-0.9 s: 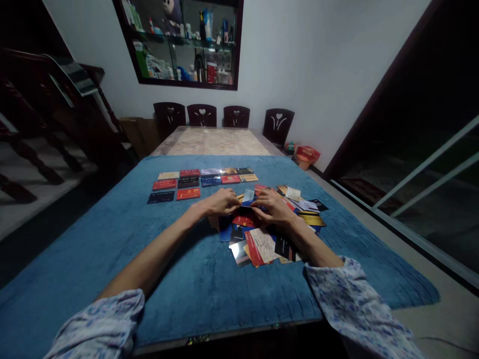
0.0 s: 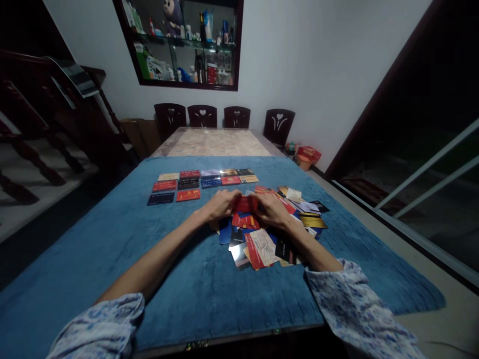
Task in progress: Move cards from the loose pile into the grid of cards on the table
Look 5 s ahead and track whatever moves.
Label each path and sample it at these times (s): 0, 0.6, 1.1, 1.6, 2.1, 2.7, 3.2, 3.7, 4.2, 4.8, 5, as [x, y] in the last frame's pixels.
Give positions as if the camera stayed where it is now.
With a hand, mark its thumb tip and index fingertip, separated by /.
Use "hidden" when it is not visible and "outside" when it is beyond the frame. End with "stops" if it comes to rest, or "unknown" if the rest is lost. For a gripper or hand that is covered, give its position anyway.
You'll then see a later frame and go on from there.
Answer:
red card with pale lettering: [245, 203] [243, 204] [231, 206] [207, 201] [182, 195] [165, 186] [161, 186] stops
left hand: [232, 206]/[240, 198] [232, 210]/[238, 202] [221, 212]/[226, 200] [197, 208]/[204, 196] [173, 203]/[179, 191] [159, 195]/[164, 185] [155, 193]/[159, 187] [155, 195]/[161, 191] stops
right hand: [256, 209]/[247, 197] [251, 212]/[247, 197] [238, 214]/[238, 200] [218, 208]/[217, 195] [193, 200]/[193, 192] [177, 191]/[178, 183] [172, 191]/[173, 184] [173, 192]/[175, 187] [175, 191]/[176, 188] stops

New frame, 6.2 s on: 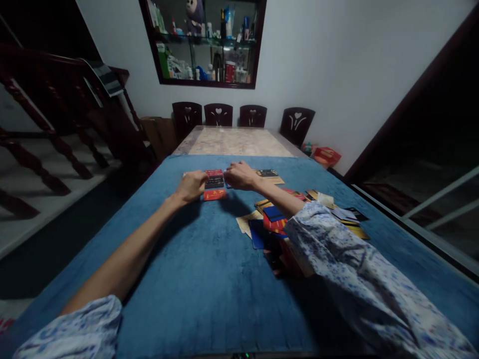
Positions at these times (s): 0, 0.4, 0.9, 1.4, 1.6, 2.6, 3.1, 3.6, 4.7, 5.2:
red card with gold emblem: hidden hidden hidden [309, 208] [309, 208] [306, 208] [307, 209] [306, 208] [315, 198] [316, 197]
left hand: [205, 181]/[208, 183] [232, 188]/[238, 191] [260, 202]/[264, 203] [287, 207]/[295, 207] [294, 211]/[308, 207] [295, 212]/[297, 207] [296, 213]/[296, 211] [293, 206]/[294, 210] [295, 202]/[306, 200] [298, 200]/[306, 196]
right hand: [228, 179]/[228, 182] [258, 187]/[256, 190] [294, 199]/[292, 202] [314, 205]/[310, 202] [317, 208]/[313, 205] [306, 215]/[304, 209] [309, 216]/[305, 210] [313, 210]/[309, 213] [314, 200]/[307, 201] [320, 205]/[313, 198]

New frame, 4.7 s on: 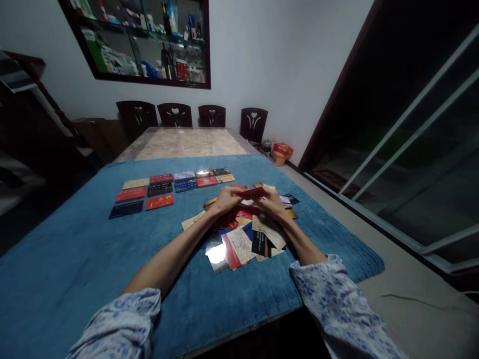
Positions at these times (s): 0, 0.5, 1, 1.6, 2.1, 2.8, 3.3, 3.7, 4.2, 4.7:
red card with gold emblem: [252, 193] [254, 193] [250, 191] [244, 195] [243, 194] [241, 193] [229, 190] [214, 182] [207, 179] [206, 181]
left hand: [240, 200]/[249, 196] [241, 197]/[248, 193] [246, 195]/[250, 196] [232, 196]/[238, 193] [231, 199]/[238, 190] [229, 201]/[236, 190] [219, 198]/[223, 187] [207, 190]/[210, 181] [199, 186]/[202, 179] [200, 188]/[200, 186]
right hand: [252, 196]/[248, 197] [259, 199]/[254, 193] [256, 196]/[252, 197] [256, 197]/[249, 192] [258, 201]/[249, 188] [249, 201]/[247, 188] [237, 199]/[235, 187] [224, 189]/[222, 181] [216, 184]/[213, 178] [217, 186]/[212, 181]

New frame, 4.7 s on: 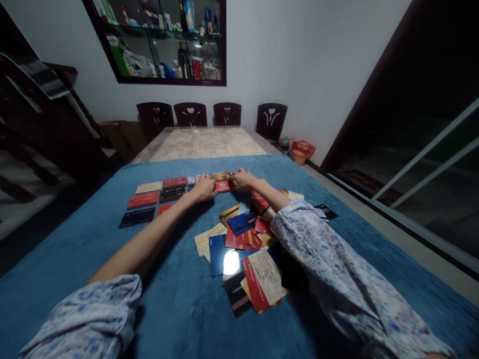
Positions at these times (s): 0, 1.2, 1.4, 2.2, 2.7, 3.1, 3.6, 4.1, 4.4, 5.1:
dark blue card: [242, 222] [242, 222] [242, 222] [242, 222] [242, 222] [239, 221] [234, 220] [232, 220] [231, 221] [232, 213]
left hand: [215, 192]/[215, 190] [215, 192]/[217, 189] [216, 191]/[218, 187] [232, 216]/[237, 213] [240, 233]/[243, 228] [235, 230]/[237, 229] [222, 230]/[227, 224] [217, 229]/[224, 224] [217, 222]/[221, 225] [215, 214]/[229, 206]
right hand: [233, 190]/[228, 184] [233, 189]/[229, 184] [236, 189]/[231, 184] [249, 212]/[242, 210] [246, 224]/[242, 218] [244, 229]/[240, 221] [242, 228]/[237, 219] [238, 226]/[234, 219] [242, 218]/[236, 216] [245, 212]/[238, 204]

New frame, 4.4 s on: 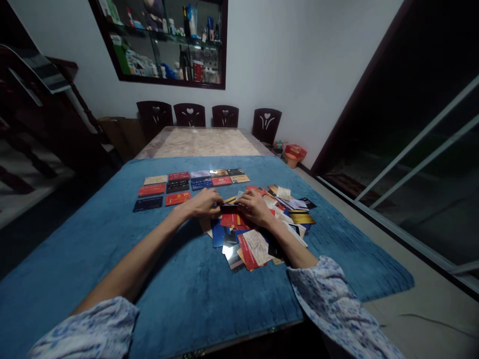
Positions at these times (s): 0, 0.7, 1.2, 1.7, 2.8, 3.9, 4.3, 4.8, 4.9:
dark blue card: [229, 208] [230, 202] [230, 201] [230, 202] [229, 202] [206, 186] [199, 182] stops
left hand: [217, 208]/[220, 211] [216, 202]/[228, 196] [217, 204]/[226, 195] [219, 210]/[226, 196] [219, 210]/[224, 199] [199, 196]/[202, 185] [195, 191]/[198, 182] stops
right hand: [238, 207]/[233, 205] [241, 201]/[235, 195] [240, 207]/[232, 193] [239, 207]/[235, 193] [237, 210]/[236, 196] [217, 192]/[213, 182] [211, 189]/[209, 181] stops

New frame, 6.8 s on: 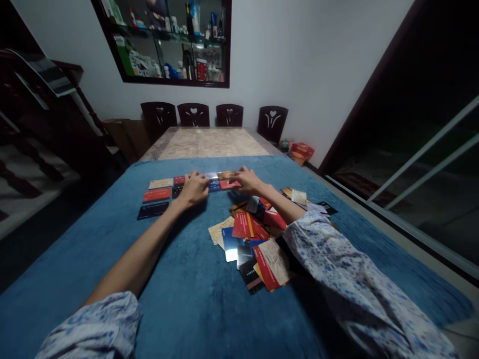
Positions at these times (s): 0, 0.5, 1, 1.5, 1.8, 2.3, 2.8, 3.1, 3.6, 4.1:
glossy gray card: [254, 204] [254, 204] [254, 204] [247, 202] [243, 201] [241, 202] [241, 201] [242, 197] stops
left hand: [207, 188]/[209, 191] [222, 195]/[225, 197] [243, 211]/[251, 213] [236, 212]/[240, 214] [238, 207]/[234, 211] [237, 209]/[232, 211] [229, 201]/[232, 207] [227, 199]/[233, 202] [227, 198]/[235, 192] [226, 201]/[233, 193]
right hand: [234, 189]/[229, 185] [251, 194]/[246, 192] [257, 197]/[253, 200] [254, 200]/[249, 201] [252, 203]/[245, 201] [250, 204]/[244, 201] [248, 196]/[245, 198] [247, 193]/[243, 194] [249, 194]/[241, 188] [249, 200]/[241, 187]

